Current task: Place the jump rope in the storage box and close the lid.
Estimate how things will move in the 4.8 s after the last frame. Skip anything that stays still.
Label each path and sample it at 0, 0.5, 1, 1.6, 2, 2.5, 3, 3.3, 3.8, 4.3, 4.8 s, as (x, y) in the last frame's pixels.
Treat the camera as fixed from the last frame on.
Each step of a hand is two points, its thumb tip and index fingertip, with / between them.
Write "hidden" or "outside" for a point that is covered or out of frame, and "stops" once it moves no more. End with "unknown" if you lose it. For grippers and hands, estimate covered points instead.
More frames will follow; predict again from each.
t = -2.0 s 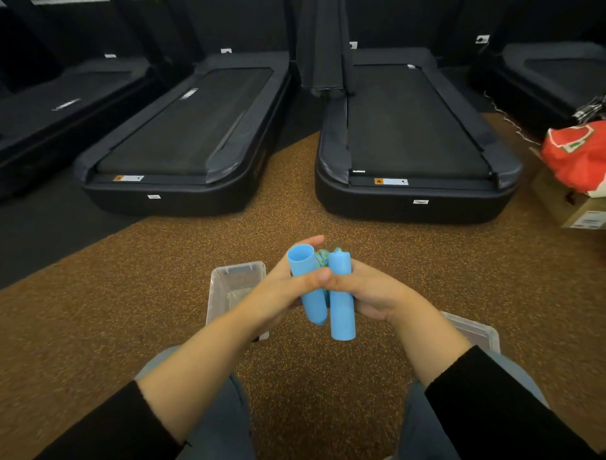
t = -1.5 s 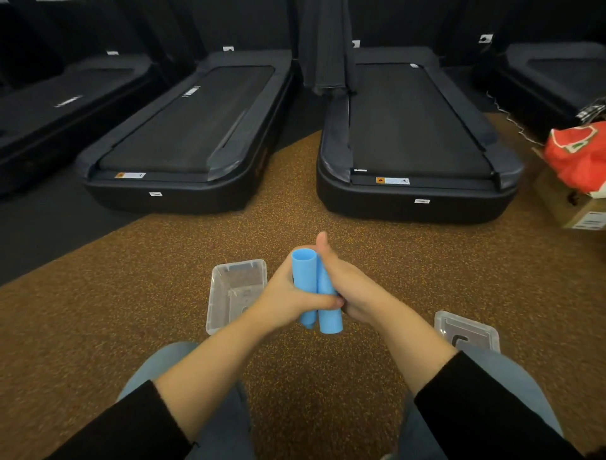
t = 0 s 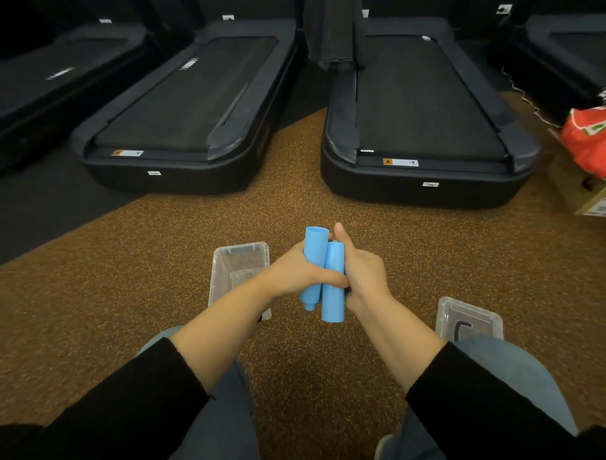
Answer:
jump rope with blue handles: (323, 272) (308, 262) (275, 259) (267, 263) (271, 265) (287, 261) (269, 265) (237, 262) (233, 278) (249, 274) (276, 288)
clear plastic storage box: (240, 277) (240, 277) (240, 277) (240, 277) (240, 277) (240, 277) (240, 277) (240, 277) (242, 277) (249, 281) (291, 289)
left hand: (349, 283)/(345, 255) (328, 267)/(326, 240) (289, 253)/(288, 238) (276, 257)/(282, 232) (274, 268)/(286, 243) (295, 256)/(300, 233) (287, 259)/(285, 253) (250, 251)/(251, 248) (242, 264)/(245, 262) (261, 262)/(262, 259) (291, 281)/(286, 279)
right hand: (333, 227)/(330, 254) (330, 219)/(310, 249) (313, 244)/(311, 249) (277, 250)/(257, 271) (270, 268)/(254, 272) (269, 279)/(273, 269) (255, 281)/(276, 267) (244, 244)/(248, 271) (259, 294)/(277, 296) (275, 297)/(277, 301) (323, 311)/(325, 316)

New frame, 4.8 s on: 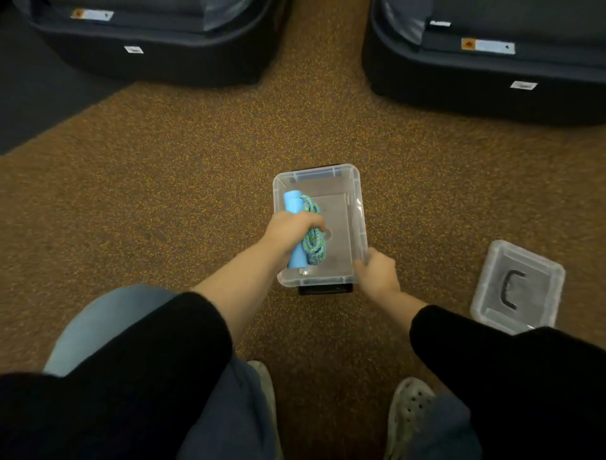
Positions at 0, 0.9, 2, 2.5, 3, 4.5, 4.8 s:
jump rope with blue handles: (305, 230) (337, 283) (344, 279) (346, 275) (343, 279) stops
clear plastic storage box: (321, 228) (344, 272) (344, 282) stops
clear lid with black handle: (518, 288) (518, 288) (518, 288) (518, 288) (511, 281) (341, 281) (338, 286)
left hand: (329, 227)/(320, 222) (356, 279)/(342, 274) (374, 270)/(327, 259) (355, 254)/(347, 250) (309, 251)/(303, 250) (311, 272)/(303, 260) (304, 271)/(296, 264)
right hand: (360, 259)/(360, 263) (383, 314)/(380, 311) (378, 302)/(375, 312) (470, 307)/(483, 313) (465, 298)/(479, 304) (369, 291)/(387, 278) (377, 298)/(386, 297)

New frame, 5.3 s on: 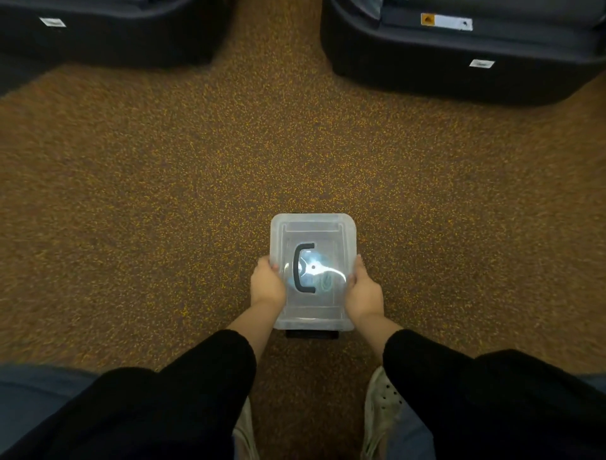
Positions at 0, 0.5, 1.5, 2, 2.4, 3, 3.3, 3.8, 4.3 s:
left hand: (271, 266)/(272, 261) (279, 265)/(272, 257) (250, 269)/(269, 291) (266, 226)/(256, 240) (267, 243)/(254, 231) (272, 264)/(263, 259) (268, 261)/(260, 260) (264, 260)/(250, 256) (265, 259)/(253, 257)
right hand: (355, 273)/(363, 252) (356, 280)/(360, 272) (347, 230)/(355, 228) (368, 263)/(374, 268) (361, 269)/(377, 265) (352, 272)/(363, 264) (356, 248)/(361, 253) (361, 247)/(369, 255) (360, 247)/(364, 257)

